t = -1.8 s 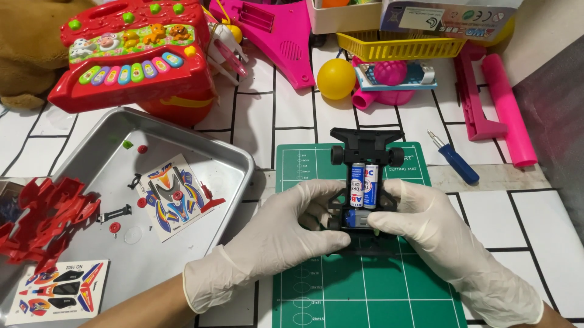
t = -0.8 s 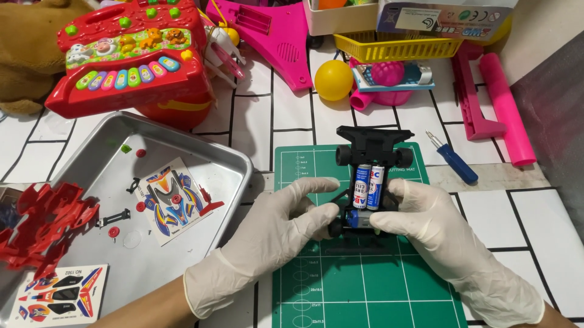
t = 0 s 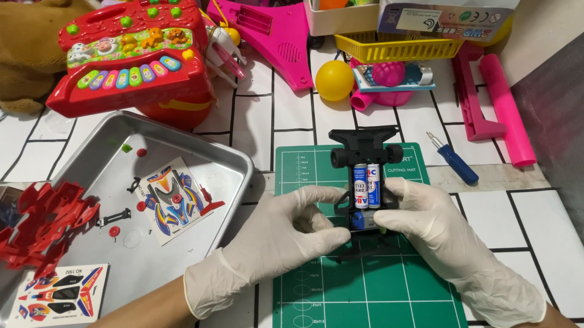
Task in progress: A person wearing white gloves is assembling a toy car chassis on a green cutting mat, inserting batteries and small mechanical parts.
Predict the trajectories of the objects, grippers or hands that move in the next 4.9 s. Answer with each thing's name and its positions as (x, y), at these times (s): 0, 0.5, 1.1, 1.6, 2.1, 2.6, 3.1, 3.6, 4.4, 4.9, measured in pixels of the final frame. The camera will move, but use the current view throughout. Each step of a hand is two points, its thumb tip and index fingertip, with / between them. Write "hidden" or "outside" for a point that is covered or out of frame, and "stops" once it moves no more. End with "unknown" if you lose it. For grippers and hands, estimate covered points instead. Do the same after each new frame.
black toy car chassis: (366, 191) (352, 198) (327, 209) (319, 207) (321, 208) (321, 213) (321, 215) (324, 220) (326, 209) (341, 230)
blue and white AA battery: (360, 186) (345, 201) (321, 206) (315, 199) (319, 204) (319, 205) (318, 203) (317, 209) (319, 194) (338, 217)
blue and white AA battery: (373, 186) (359, 200) (334, 205) (327, 199) (331, 202) (332, 204) (330, 205) (329, 210) (333, 196) (351, 221)
small silver motor with blue cap: (363, 220) (350, 236) (333, 238) (317, 242) (319, 243) (321, 245) (324, 246) (338, 262) (363, 254) hidden
left hand: (344, 235)/(344, 199) (345, 224)/(354, 196) (333, 208)/(328, 209) (331, 211)/(327, 209) (335, 215)/(333, 205) (335, 218)/(327, 217) (333, 215)/(328, 211) (331, 213)/(327, 208) (331, 195)/(340, 187) (350, 233)/(353, 212)
right hand: (372, 213)/(351, 185) (358, 233)/(342, 201) (344, 243)/(366, 163) (332, 247)/(319, 228) (338, 248)/(322, 234) (344, 254)/(326, 247) (336, 245)/(329, 228) (346, 270)/(342, 254) (358, 229)/(358, 191) (349, 239)/(347, 198)

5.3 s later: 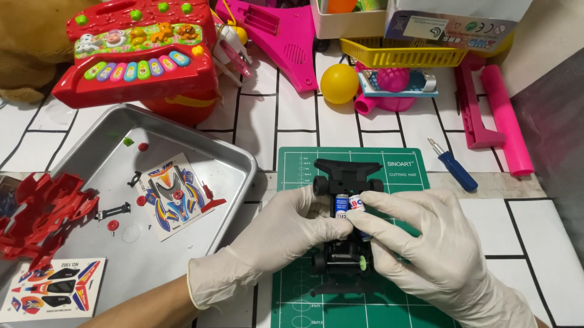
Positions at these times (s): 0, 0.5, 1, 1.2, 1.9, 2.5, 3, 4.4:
black toy car chassis: (344, 226) (343, 220) (346, 222) (350, 225) (347, 220) (351, 222) (349, 220) (315, 193)
blue and white AA battery: (358, 207) (356, 207) (374, 237) (376, 233) (384, 221) (390, 224) (387, 227) (399, 216)
left hand: (350, 226)/(355, 206) (347, 211)/(356, 195) (343, 213)/(352, 199) (348, 222)/(358, 200) (350, 224)/(357, 208) (354, 228)/(364, 211) (351, 218)/(361, 209) (314, 197)/(258, 131)
right hand: (378, 228)/(354, 210) (363, 228)/(361, 210) (377, 239)/(345, 197) (379, 239)/(348, 193) (357, 241)/(350, 213) (360, 231)/(355, 213) (369, 224)/(354, 216) (376, 220)/(358, 213)

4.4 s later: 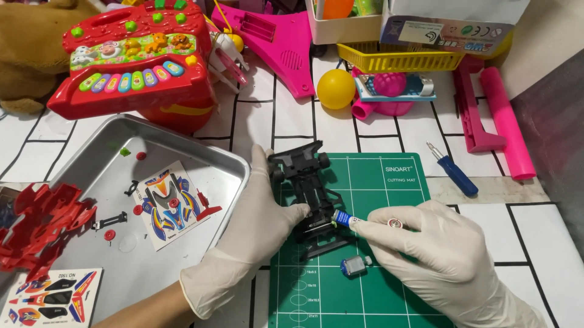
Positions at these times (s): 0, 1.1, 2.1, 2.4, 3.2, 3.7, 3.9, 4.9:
blue and white AA battery: (348, 220) (345, 234) (349, 256) (349, 254) (349, 255) (348, 252) stops
blue and white AA battery: (394, 224) (395, 250) (392, 272) (384, 281) (363, 273) (358, 276) (352, 276) (362, 270)
left hand: (310, 205)/(253, 138) (344, 242)/(352, 228) (346, 260)/(361, 241) (347, 261)/(361, 240) (348, 264)/(357, 241) (349, 263)/(358, 242) (348, 262)/(357, 246) (344, 266)/(354, 249)
right hand: (372, 229)/(353, 222) (389, 251)/(356, 212) (394, 280)/(374, 256) (390, 293)/(378, 280) (381, 280)/(360, 269) (374, 285)/(358, 270) (371, 285)/(354, 271) (374, 274)/(358, 246)

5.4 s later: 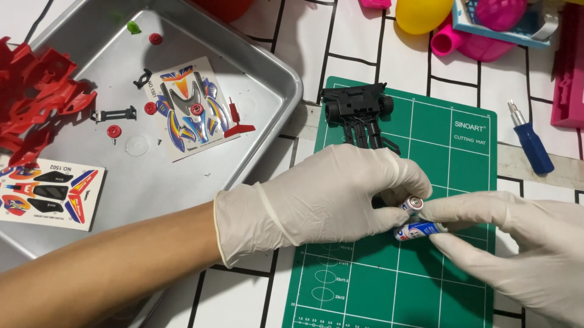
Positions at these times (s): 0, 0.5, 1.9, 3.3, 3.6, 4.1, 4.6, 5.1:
blue and white AA battery: (412, 206) (417, 208) (427, 187) hidden (289, 240) (161, 269) (158, 278) (155, 287)
blue and white AA battery: (418, 231) (408, 238) (464, 214) hidden (301, 248) (172, 276) (172, 284) (173, 293)
small silver motor with blue cap: (404, 222) (404, 222) (404, 222) (404, 222) (390, 220) (389, 220) (460, 276) (482, 317)
left hand: (411, 221)/(421, 201) (407, 218)/(419, 208) (427, 209)/(439, 176) (408, 91)/(549, 69) (181, 207)/(202, 205) (162, 256)/(182, 243) (177, 233)/(180, 188) (433, 324)/(504, 294)
right hand: (422, 236)/(416, 208) (426, 261)/(435, 260) (459, 218)/(468, 200) (430, 218)/(422, 206) (395, 236)/(386, 213) (404, 231)/(388, 200) (455, 264)/(461, 228) (463, 316)/(500, 244)

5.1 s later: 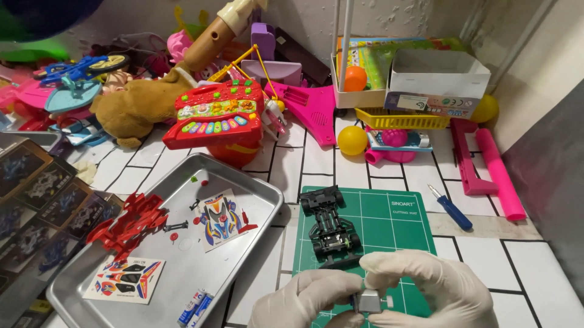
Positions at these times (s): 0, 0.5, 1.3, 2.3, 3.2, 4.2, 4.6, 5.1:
small silver motor with blue cap: (368, 302) (366, 294) (363, 296) (362, 298) (361, 290) stops
left hand: (352, 319)/(368, 281) (361, 304)/(357, 282) (358, 301)/(361, 289) (358, 302)/(360, 291) (348, 297)/(349, 281) (350, 295)/(352, 285) (348, 293)/(346, 284) (351, 293)/(352, 289)
right hand: (365, 309)/(370, 259) (360, 292)/(361, 263) (359, 302)/(357, 271) (360, 302)/(357, 271) (356, 292)/(358, 269) (352, 296)/(355, 275) (354, 298)/(360, 277) (354, 300)/(360, 281)

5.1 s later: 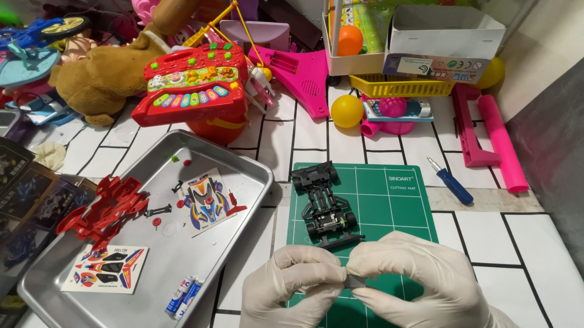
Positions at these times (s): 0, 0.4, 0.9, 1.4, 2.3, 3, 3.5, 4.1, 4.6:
black toy car chassis: (324, 205) (324, 205) (324, 205) (324, 205) (324, 205) (324, 205) (324, 205) (332, 218) (343, 233)
small silver motor with blue cap: (354, 281) (354, 281) (355, 283) (357, 281) (351, 291) (355, 286) (357, 271) (374, 216) (344, 248)
left hand: (344, 281)/(346, 277) (341, 284)/(341, 264) (344, 285)/(345, 279) (349, 301)/(342, 259) (347, 303)/(346, 270) (349, 294)/(347, 264) (345, 276)/(349, 255) (327, 275)/(333, 241) (333, 295)/(329, 229)
right hand: (348, 288)/(354, 268) (352, 290)/(356, 263) (351, 290)/(356, 272) (356, 288)/(364, 263) (354, 296)/(356, 275) (353, 284)/(359, 260) (365, 263)/(353, 261) (377, 222)/(373, 205) (347, 256)/(342, 244)

